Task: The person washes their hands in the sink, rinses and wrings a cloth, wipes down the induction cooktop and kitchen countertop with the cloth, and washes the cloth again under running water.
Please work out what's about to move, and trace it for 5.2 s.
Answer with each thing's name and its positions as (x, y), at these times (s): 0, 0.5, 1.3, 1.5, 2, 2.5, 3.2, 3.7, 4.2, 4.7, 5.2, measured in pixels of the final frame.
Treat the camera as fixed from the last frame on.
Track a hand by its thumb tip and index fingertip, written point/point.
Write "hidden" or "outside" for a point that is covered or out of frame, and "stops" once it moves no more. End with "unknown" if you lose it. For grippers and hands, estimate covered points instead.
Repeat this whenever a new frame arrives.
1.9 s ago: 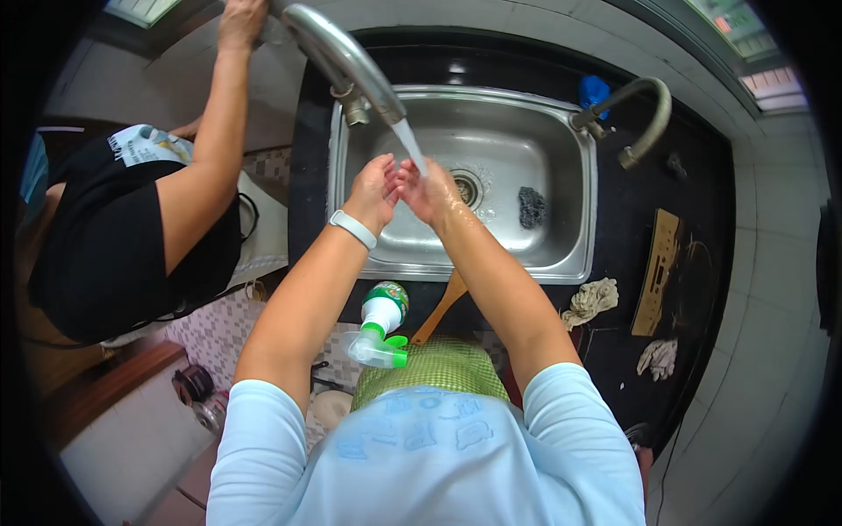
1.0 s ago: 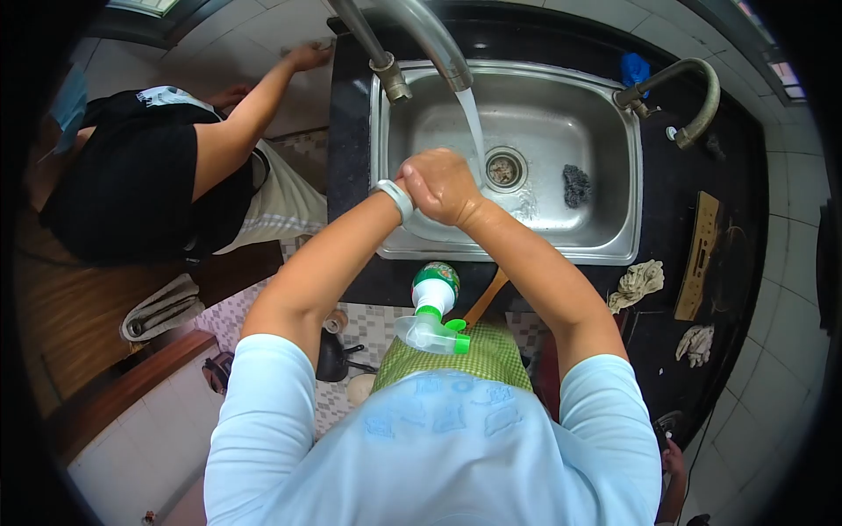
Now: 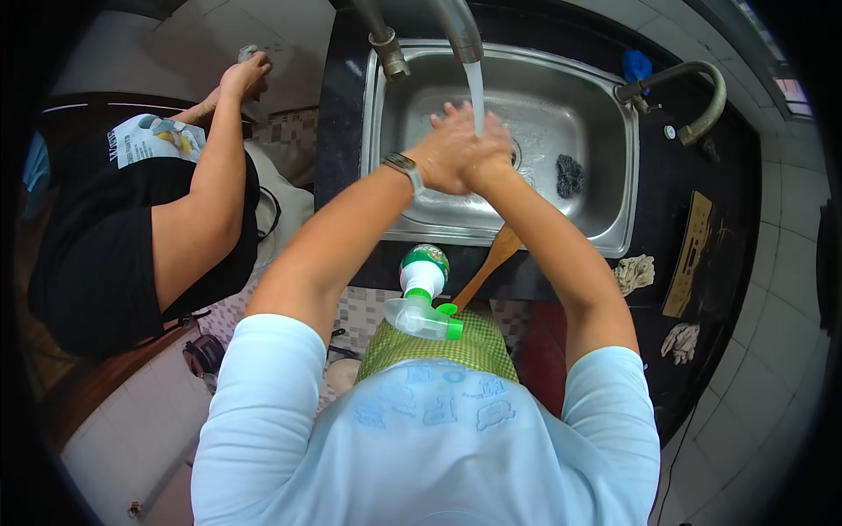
left hand: (480, 174)/(513, 145) (469, 151)/(472, 126) (444, 122)/(447, 123) (429, 108)/(442, 126) (424, 119)/(439, 121) (450, 140)/(458, 147) (459, 135)/(456, 141) (443, 132)/(441, 138) (475, 168)/(475, 164) (456, 120)/(458, 117) (479, 152)/(481, 152)
right hand: (462, 157)/(457, 138) (450, 156)/(436, 132) (443, 158)/(420, 129) (438, 160)/(422, 129) (447, 160)/(425, 129) (470, 162)/(438, 139) (455, 180)/(436, 166) (450, 175)/(442, 166) (426, 198)/(414, 193) (491, 117)/(473, 112) (445, 151)/(433, 143)

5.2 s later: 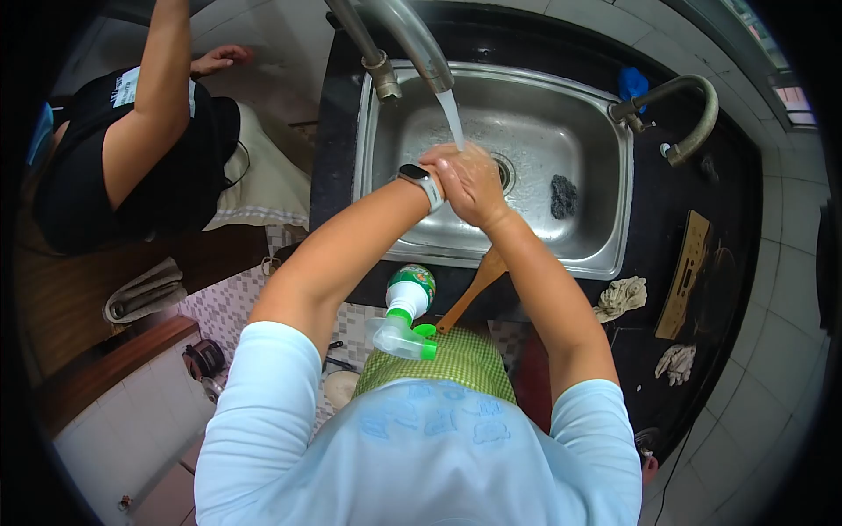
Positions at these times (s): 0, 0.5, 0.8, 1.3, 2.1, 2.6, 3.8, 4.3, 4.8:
chrome faucet handle: (375, 62) (375, 62) (375, 62) (379, 67) (385, 74) (394, 76) (394, 76) (394, 76) hidden
left hand: (477, 174)/(479, 174) (473, 138)/(471, 137) (473, 118)/(484, 118) (457, 186)/(486, 169) (387, 71)/(374, 68) (382, 101)/(385, 101) (313, 228)/(334, 193) (606, 366)/(616, 347) (642, 373)/(645, 365)
right hand: (441, 164)/(431, 157) (474, 133)/(433, 132) (482, 129)/(444, 124) (434, 135)/(428, 131) (478, 157)/(479, 157) (548, 167)/(540, 164) (604, 299)/(607, 286) (685, 378)/(675, 376) (689, 400)/(690, 399)

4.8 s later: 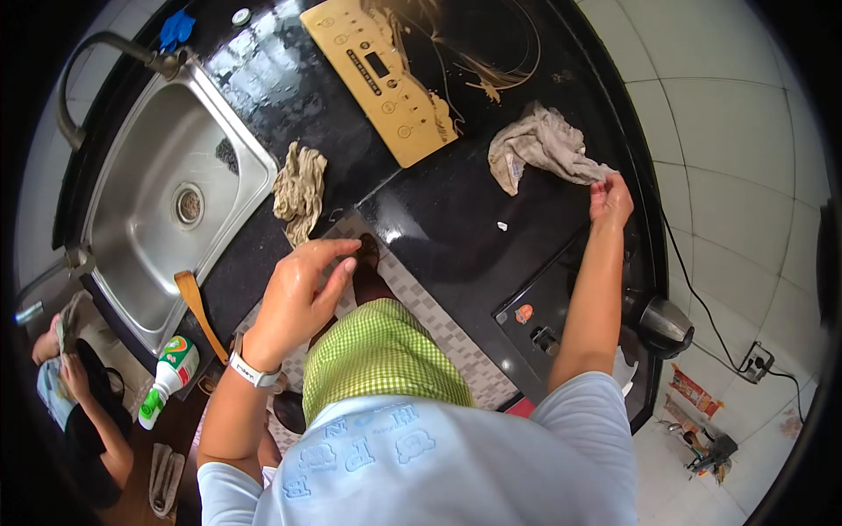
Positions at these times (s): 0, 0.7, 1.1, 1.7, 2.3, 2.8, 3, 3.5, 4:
gray cleaning cloth: (543, 147) (532, 147) (496, 179) (527, 213) (386, 221) (366, 292) (339, 324) (266, 400) (239, 456)
left hand: (351, 257)/(356, 238) (411, 213)/(411, 194) (412, 158)/(400, 139) (392, 245)/(398, 238) (356, 224)/(383, 220) (319, 287)/(333, 296) (295, 337)/(306, 328) (250, 415)/(253, 406) (243, 471)/(241, 466)
right hand: (603, 169)/(604, 166) (562, 97)/(573, 80) (521, 134)/(515, 114) (572, 182)/(570, 162) (403, 230)/(411, 208) (363, 287)/(359, 272) (335, 317)/(315, 309) (240, 413)/(240, 414) (221, 474)/(227, 468)

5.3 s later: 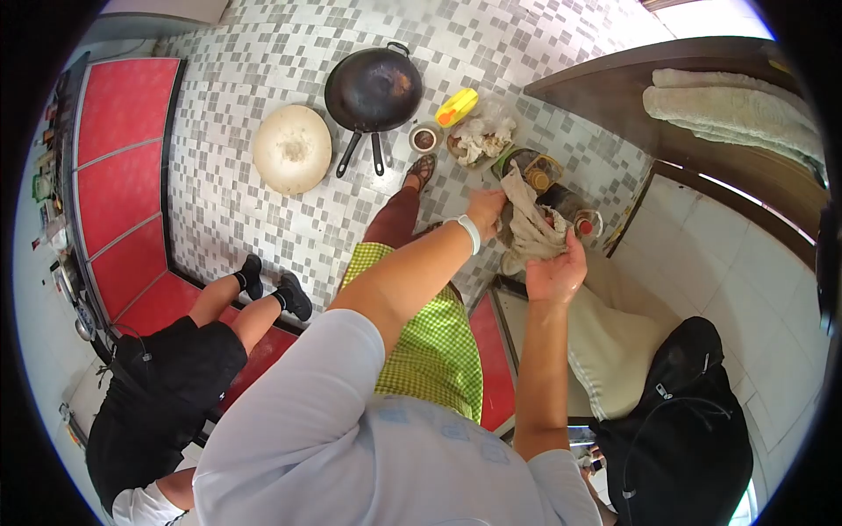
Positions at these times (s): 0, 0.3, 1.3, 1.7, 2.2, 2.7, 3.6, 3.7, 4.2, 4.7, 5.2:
gray cleaning cloth: (531, 224) (529, 215) (536, 149) (525, 128) (542, 128) (529, 218) (486, 404) (470, 433) (466, 496) (509, 499) (540, 484)
left hand: (512, 186)/(519, 189) (511, 181)/(518, 183) (496, 147)/(495, 141) (487, 143)/(482, 149) (501, 146)/(500, 159) (533, 159)/(537, 174) (496, 402)/(491, 407) (480, 437)/(474, 438) (487, 505)/(478, 504) (522, 507)/(518, 500) (545, 489)/(543, 479)
right hand: (570, 227)/(556, 208) (566, 222)/(552, 202) (575, 134)/(562, 132) (561, 134)/(549, 136) (583, 144)/(566, 141) (574, 243)/(560, 226) (507, 411)/(514, 391) (489, 437)/(499, 421) (462, 500)/(474, 495) (513, 504)/(522, 496) (548, 483)/(549, 481)

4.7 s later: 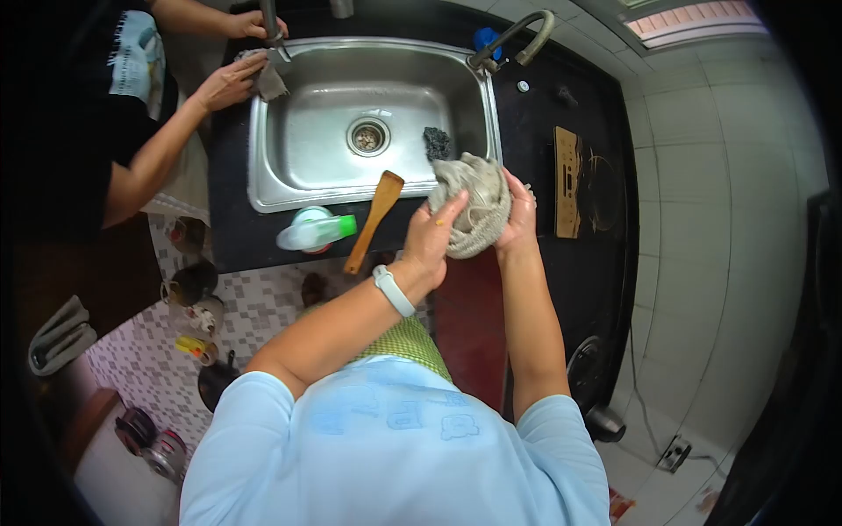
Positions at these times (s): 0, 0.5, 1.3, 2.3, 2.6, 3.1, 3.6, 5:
gray cleaning cloth: (470, 204) (463, 115) (460, 113) (459, 112) (451, 112) (440, 111) (442, 111) (441, 123)
left hand: (465, 189)/(467, 186) (468, 102)/(457, 108) (470, 98)/(462, 98) (452, 90)/(449, 100) (443, 94)/(457, 96) (432, 91)/(446, 96) (437, 95)/(453, 105) (428, 104)/(430, 115)
right hand: (505, 167)/(482, 156) (504, 62)/(504, 58) (492, 73)/(492, 70) (470, 87)/(461, 88) (458, 98)/(455, 104) (446, 102)/(445, 103) (441, 110)/(443, 109) (456, 128)/(452, 115)

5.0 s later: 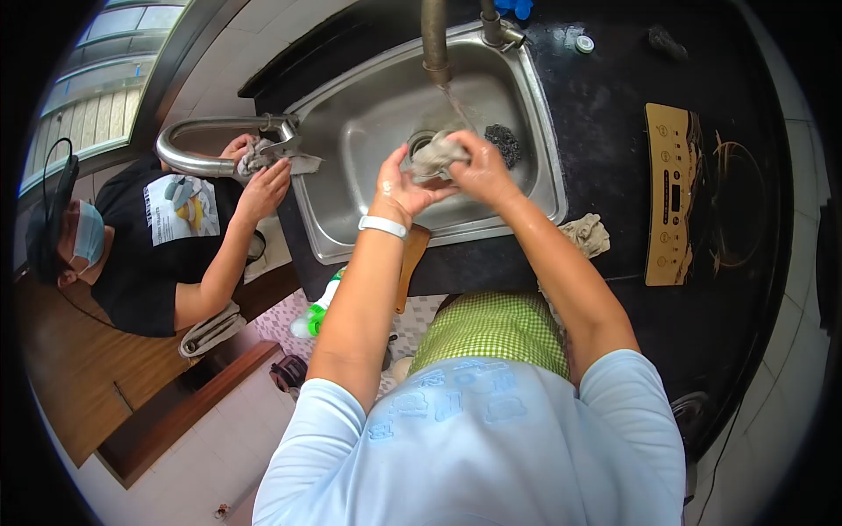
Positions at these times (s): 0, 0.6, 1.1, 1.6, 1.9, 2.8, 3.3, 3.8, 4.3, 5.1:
gray cleaning cloth: (435, 156) (435, 156) (440, 142) (434, 136) (421, 124) (442, 127) (429, 108) (442, 108) (436, 126) (406, 96)
left hand: (413, 139)/(431, 143) (440, 133)/(462, 130) (432, 123)/(446, 120) (405, 129)/(427, 130) (414, 120)/(443, 120) (437, 107)/(448, 114) (410, 99)/(426, 100) (413, 100)/(427, 98) (431, 101)/(437, 104) (364, 72)/(391, 69)
right hand: (452, 160)/(443, 143) (436, 126)/(445, 128) (462, 112)/(461, 114) (451, 103)/(447, 110) (408, 122)/(422, 124) (456, 83)/(460, 89) (425, 93)/(432, 98) (426, 90)/(429, 94) (433, 71)/(436, 91) (442, 111)/(433, 107)

